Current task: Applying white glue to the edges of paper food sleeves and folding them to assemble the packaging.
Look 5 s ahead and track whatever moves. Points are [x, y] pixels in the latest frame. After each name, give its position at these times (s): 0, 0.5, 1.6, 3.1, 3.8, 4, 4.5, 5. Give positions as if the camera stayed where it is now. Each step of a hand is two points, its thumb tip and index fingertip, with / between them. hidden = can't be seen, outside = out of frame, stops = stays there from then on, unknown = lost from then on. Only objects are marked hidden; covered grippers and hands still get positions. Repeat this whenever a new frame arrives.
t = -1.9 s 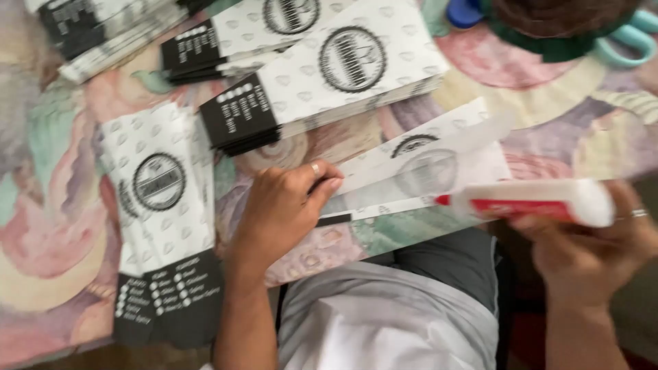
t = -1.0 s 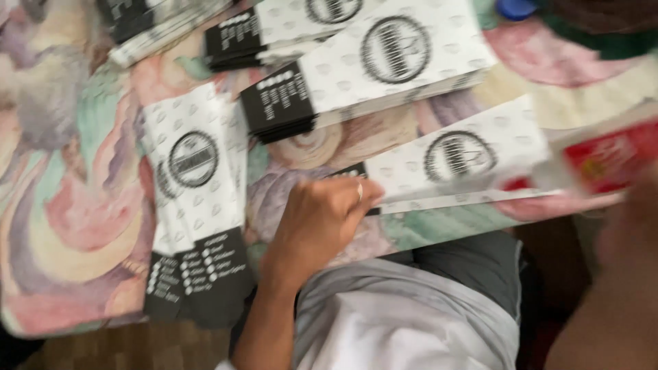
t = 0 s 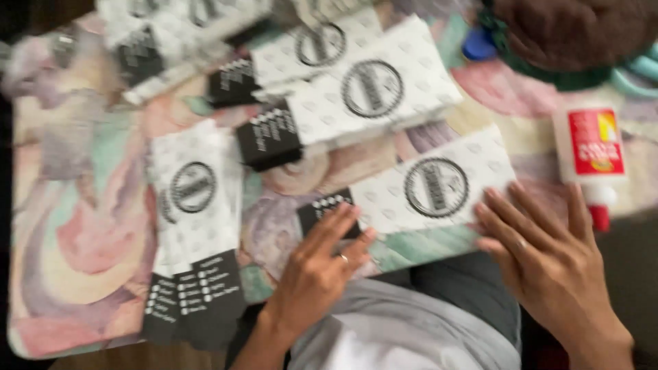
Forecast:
printed paper shawarma sleeve: [411, 193] [418, 192] [420, 194] [207, 215] stops
printed paper shawarma sleeve: [350, 99] [350, 99] [350, 99] [381, 145] [418, 199] stops
left hand: [365, 255]/[374, 233] [374, 231]/[377, 227] [374, 254]/[362, 223] [193, 238]/[169, 222] [367, 250]/[377, 241] [371, 244]/[378, 238] [378, 247]/[381, 241] [378, 246]/[380, 243]
right hand: [482, 241]/[477, 211] [483, 215]/[492, 216] [478, 256]/[494, 188] [445, 174]/[416, 137] [506, 237]/[489, 220] [506, 233]/[491, 219] [502, 238]/[494, 221] [453, 234]/[457, 219]

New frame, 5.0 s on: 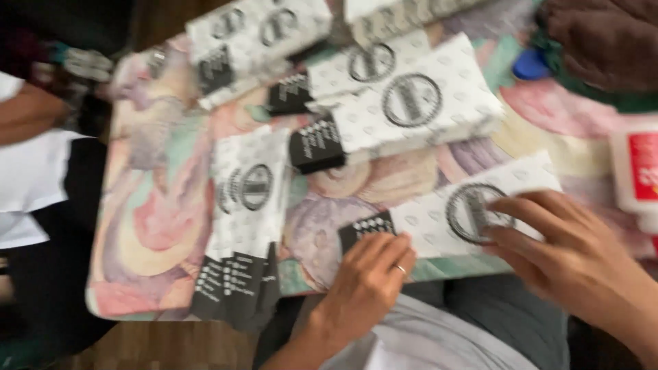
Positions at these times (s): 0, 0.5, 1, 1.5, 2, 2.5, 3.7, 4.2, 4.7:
white glue bottle with red nozzle: [640, 173] [640, 173] [640, 173] [640, 173] [657, 177] outside [557, 242] [411, 250] outside
printed paper shawarma sleeve: [454, 218] [454, 214] [454, 214] [457, 216] [459, 215] [470, 219] [460, 217] stops
left hand: [410, 255]/[412, 253] [424, 245]/[408, 206] [373, 263]/[345, 221] [422, 248]/[420, 202] [435, 258]/[433, 235] [412, 235]/[415, 227] [407, 212]/[407, 210] [405, 208]/[403, 207] [424, 264]/[431, 240]
right hand: [488, 252]/[494, 238] [477, 248]/[466, 183] [483, 250]/[475, 173] [488, 253]/[509, 157] [642, 186]/outside outside [536, 266]/[592, 215] [402, 275]/[421, 261] outside

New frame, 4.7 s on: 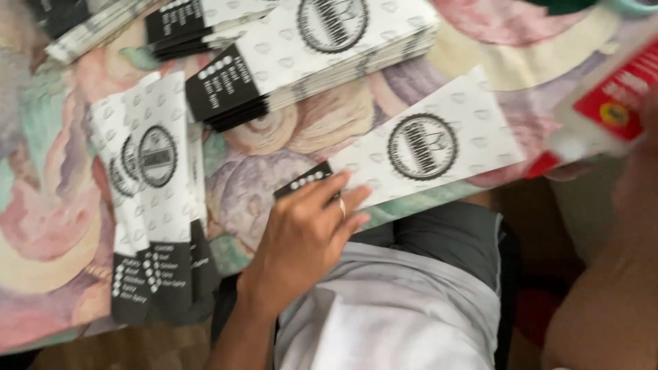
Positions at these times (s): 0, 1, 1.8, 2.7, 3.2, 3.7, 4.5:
white glue bottle with red nozzle: [612, 98] [594, 74] [594, 74] [594, 74] [594, 74] outside [647, 152]
printed paper shawarma sleeve: [399, 156] [397, 164] [154, 208] stops
printed paper shawarma sleeve: [308, 34] [308, 34] [338, 70] [416, 149] [422, 137] [416, 136] [416, 150]
left hand: [366, 215]/[371, 188] [304, 254]/[285, 240] [131, 236]/[108, 226] [350, 198]/[353, 192] [358, 192]/[358, 181] [347, 182]/[349, 174] [340, 166]/[336, 162]
right hand: [649, 99]/[642, 78] [484, 214]/[496, 159] [399, 85]/[376, 74] [505, 185]/[477, 171] unknown

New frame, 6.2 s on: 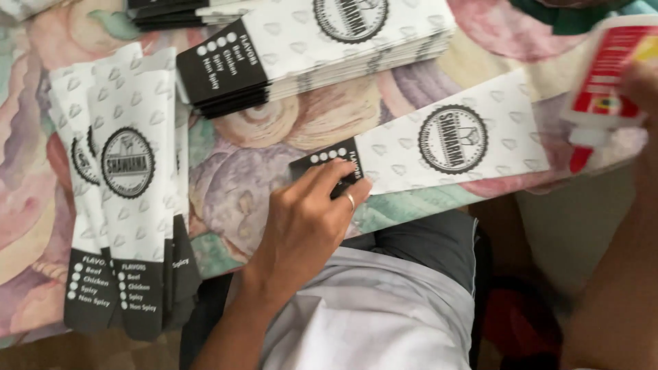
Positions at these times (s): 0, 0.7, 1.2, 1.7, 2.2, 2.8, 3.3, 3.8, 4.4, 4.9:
white glue bottle with red nozzle: [612, 82] [611, 77] [611, 77] [611, 77] [611, 77] [611, 77] [611, 77] [611, 77] [611, 77] [597, 80]
printed paper shawarma sleeve: [427, 147] [426, 146] [427, 147] [425, 146] [421, 152] [415, 160] [119, 168] stops
printed paper shawarma sleeve: [321, 26] [321, 26] [321, 26] [321, 26] [321, 26] [321, 26] [324, 23] [422, 129] [429, 129] [435, 127]
left hand: [357, 184]/[361, 187] [362, 200]/[371, 186] [349, 231]/[362, 190] [354, 232]/[367, 191] [425, 193]/[414, 128] [391, 242]/[331, 161] [97, 273]/[33, 236] [302, 181]/[283, 165] [367, 175]/[386, 160] [373, 150]/[373, 146]
right hand: [620, 70]/[630, 55] [451, 220]/[447, 176] [496, 181]/[508, 178] [413, 175]/[409, 123] [436, 190]/[452, 93] [474, 89]/[492, 48] [383, 63]/[355, 34] [484, 159]/[468, 136] [521, 165]/[528, 152] [628, 78]/[645, 77]

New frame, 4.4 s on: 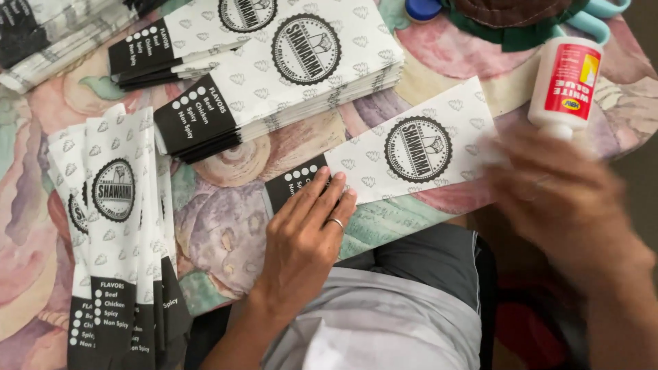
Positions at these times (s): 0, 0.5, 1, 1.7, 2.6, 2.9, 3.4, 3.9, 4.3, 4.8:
white glue bottle with red nozzle: [566, 87] [551, 96] outside [614, 153] [394, 192] [327, 201] [553, 88] [539, 102] stops
printed paper shawarma sleeve: [393, 158] [397, 155] [401, 158] [399, 159] [402, 145] [398, 152] [394, 160] [392, 158] [400, 161] [402, 156]
left hand: [340, 205]/[355, 191] [342, 182]/[341, 179] [336, 172]/[326, 173] [334, 172]/[326, 169] [337, 159]/[334, 159] [335, 160]/[333, 165] [351, 213]/[361, 196] [351, 226]/[360, 196] [294, 264]/[286, 227] [391, 255]/[375, 206]
right hand: [489, 182]/[492, 170] [583, 90]/[599, 88] [633, 144]/outside [576, 169]/[644, 154] [384, 211]/[419, 204] [335, 219]/[357, 205] [565, 72]/[580, 65] [409, 240]/[417, 168] [462, 234]/[484, 162] [478, 185]/[482, 158]

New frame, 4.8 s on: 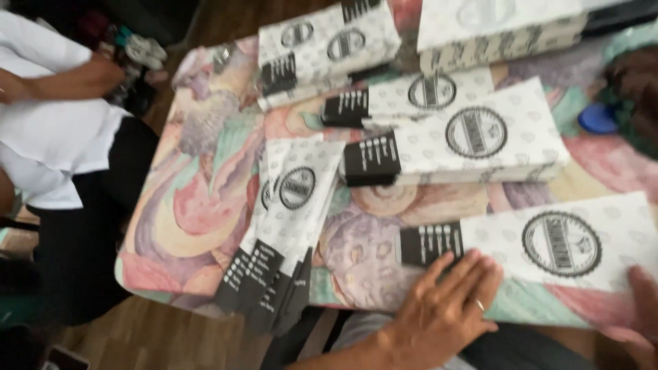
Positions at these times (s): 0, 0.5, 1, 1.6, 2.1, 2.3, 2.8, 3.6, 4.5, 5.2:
printed paper shawarma sleeve: [529, 244] [492, 289] [269, 217] [274, 210] stops
printed paper shawarma sleeve: [452, 139] [452, 139] [449, 146] [517, 238] [524, 242] [523, 242] [525, 244] [538, 242] [519, 244] [515, 240]
left hand: [499, 327]/[501, 272] [462, 308]/[475, 300] [259, 237]/[246, 213] [453, 271]/[458, 259] [450, 268]/[461, 260] [447, 272]/[461, 259] [453, 270]/[455, 266] [466, 283]/[466, 268] [542, 262]/[531, 212] [424, 270]/[440, 253]
right hand: [616, 311]/[629, 281] [583, 291]/[597, 213] [501, 193]/[481, 158] [607, 292]/[584, 279] outside outside outside [637, 285]/[639, 284] [578, 298]/[570, 211] [570, 293]/[567, 201]

